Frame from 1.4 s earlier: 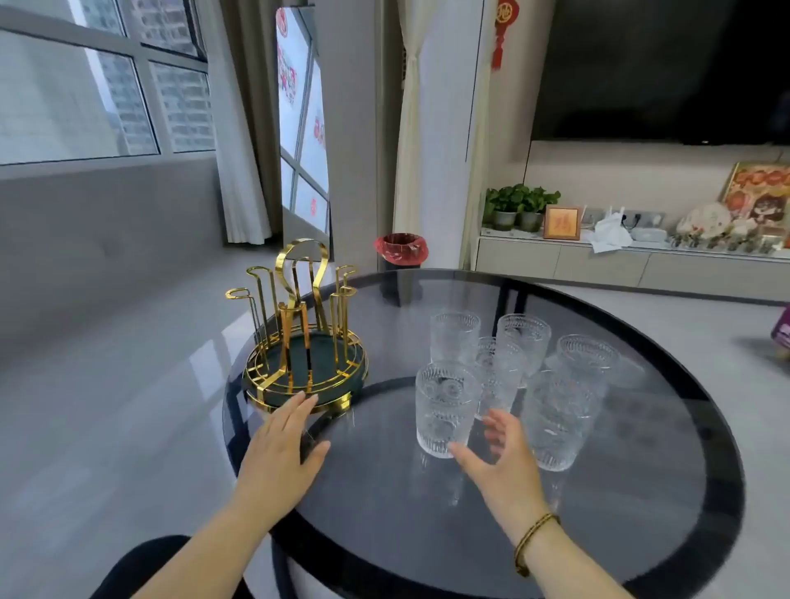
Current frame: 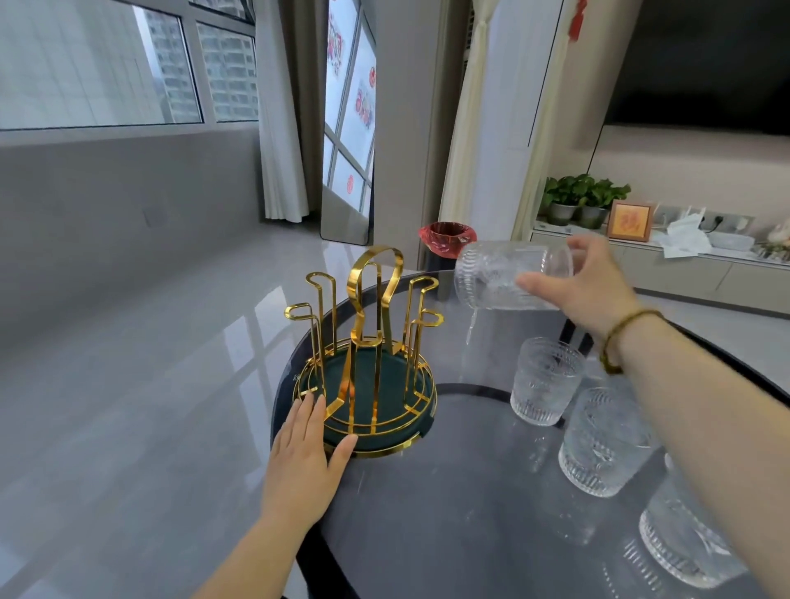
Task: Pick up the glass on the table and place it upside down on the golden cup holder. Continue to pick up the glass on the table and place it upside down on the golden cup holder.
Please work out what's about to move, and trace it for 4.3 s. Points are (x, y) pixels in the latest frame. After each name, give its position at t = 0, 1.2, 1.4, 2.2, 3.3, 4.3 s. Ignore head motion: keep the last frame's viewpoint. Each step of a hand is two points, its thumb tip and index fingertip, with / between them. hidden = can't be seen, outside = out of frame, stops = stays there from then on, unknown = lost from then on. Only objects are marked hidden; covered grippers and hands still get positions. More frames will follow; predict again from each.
ribbed clear glass: (512, 274) (423, 308) (423, 308) (430, 297) stops
ribbed clear glass: (544, 380) (544, 380) (544, 380) (544, 380) (537, 359) (510, 320)
left hand: (351, 423)/(316, 383) (354, 423)/(318, 380) (353, 424)/(318, 380) (413, 472)/(407, 424) (420, 459)/(405, 403) (372, 445)/(351, 396)
right hand: (511, 275)/(554, 234) (410, 300)/(414, 260) (406, 297)/(415, 258) (493, 410)/(514, 382) (502, 367)/(560, 366) (505, 360)/(533, 295)

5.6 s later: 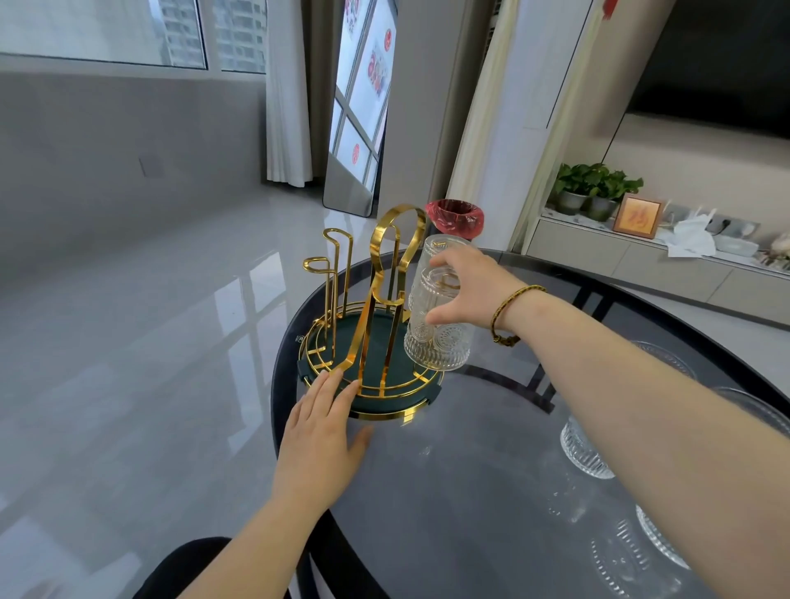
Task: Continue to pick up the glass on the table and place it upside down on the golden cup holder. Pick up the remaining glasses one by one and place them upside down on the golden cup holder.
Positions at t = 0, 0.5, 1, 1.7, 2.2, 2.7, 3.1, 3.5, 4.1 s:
ribbed clear glass: (439, 319) (443, 317) (454, 331) stops
ribbed clear glass: (662, 535) (662, 535) (662, 535) (695, 488) (712, 479) (551, 369) (476, 301) (410, 304) (392, 334)
left hand: (370, 412)/(357, 362) (369, 410)/(355, 365) (485, 488)/(478, 430) (506, 500)/(493, 447) (469, 480)/(466, 438) (352, 416)/(336, 365) (331, 406)/(329, 359) (319, 409)/(336, 370) (315, 407)/(334, 370)
right hand: (416, 317)/(423, 260) (426, 306)/(442, 250) (615, 487)/(656, 438) (649, 502)/(754, 495) (673, 511)/(780, 474) (549, 409)/(574, 329) (466, 325)/(501, 259) (387, 323)/(394, 234) (358, 346)/(366, 268)

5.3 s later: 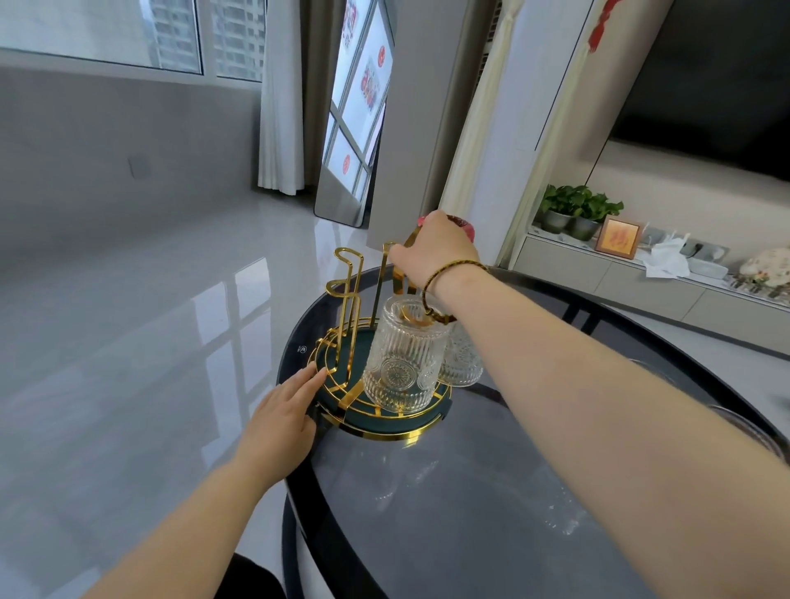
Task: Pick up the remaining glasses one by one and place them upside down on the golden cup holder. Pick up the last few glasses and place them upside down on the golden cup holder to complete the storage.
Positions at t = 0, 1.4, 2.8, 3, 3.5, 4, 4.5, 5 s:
ribbed clear glass: (600, 448) (600, 448) (595, 419) (621, 402) (612, 329) (529, 339) (524, 349) (527, 357)
golden cup holder with green base: (384, 346) (449, 350) stops
left hand: (302, 404)/(323, 358) (441, 443)/(443, 388) (468, 461)/(458, 398) (469, 460)/(460, 400) (439, 423)/(423, 371) (424, 416)/(422, 369) (426, 418)/(424, 368) (440, 436)/(437, 389)
right hand: (391, 243)/(409, 231) (560, 328)/(550, 268) (568, 444)/(627, 420) (604, 443)/(658, 393) (622, 357)/(635, 281) (528, 349)/(525, 283) (514, 347)/(515, 293) (566, 357)/(572, 292)

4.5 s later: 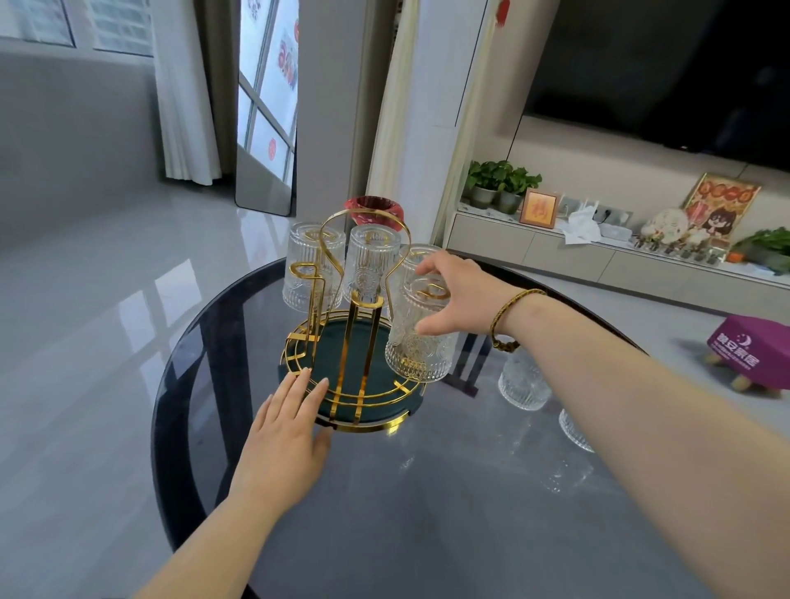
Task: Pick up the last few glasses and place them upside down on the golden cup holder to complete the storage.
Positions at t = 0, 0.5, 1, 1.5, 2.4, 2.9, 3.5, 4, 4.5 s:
ribbed clear glass: (576, 430) (576, 430) (576, 430) (613, 403) (639, 368) (470, 254) (365, 301) (350, 335) (353, 343)
left hand: (331, 412)/(324, 360) (344, 430)/(338, 381) (464, 460)/(456, 419) (464, 465)/(456, 426) (441, 460)/(439, 428) (304, 417)/(293, 365) (295, 400)/(300, 361) stops
right hand: (408, 327)/(409, 269) (456, 331)/(461, 263) (639, 416)/(681, 387) (565, 418)/(644, 399) (611, 412)/(658, 336) (510, 274)/(451, 195) (389, 275)/(313, 272) (363, 322)/(302, 314) (356, 333)/(304, 320)

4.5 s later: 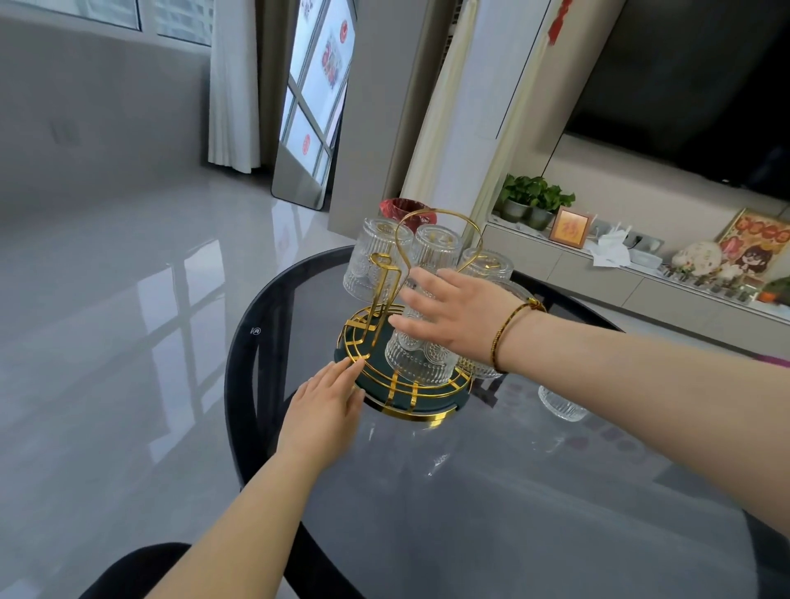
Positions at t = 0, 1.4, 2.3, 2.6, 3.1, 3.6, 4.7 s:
ribbed clear glass: (564, 401) (564, 401) (564, 401) (564, 401) (578, 377) (584, 380) (434, 216)
left hand: (359, 381)/(362, 347) (366, 385)/(362, 347) (381, 417)/(386, 391) (476, 458)/(477, 421) (488, 468)/(480, 422) (489, 468)/(480, 422) (369, 406)/(360, 354)
right hand: (429, 324)/(381, 307) (413, 322)/(421, 257) (479, 311)/(484, 242) (579, 383)/(600, 334) (546, 392)/(606, 379) (561, 399)/(600, 378) (440, 224)/(454, 158)

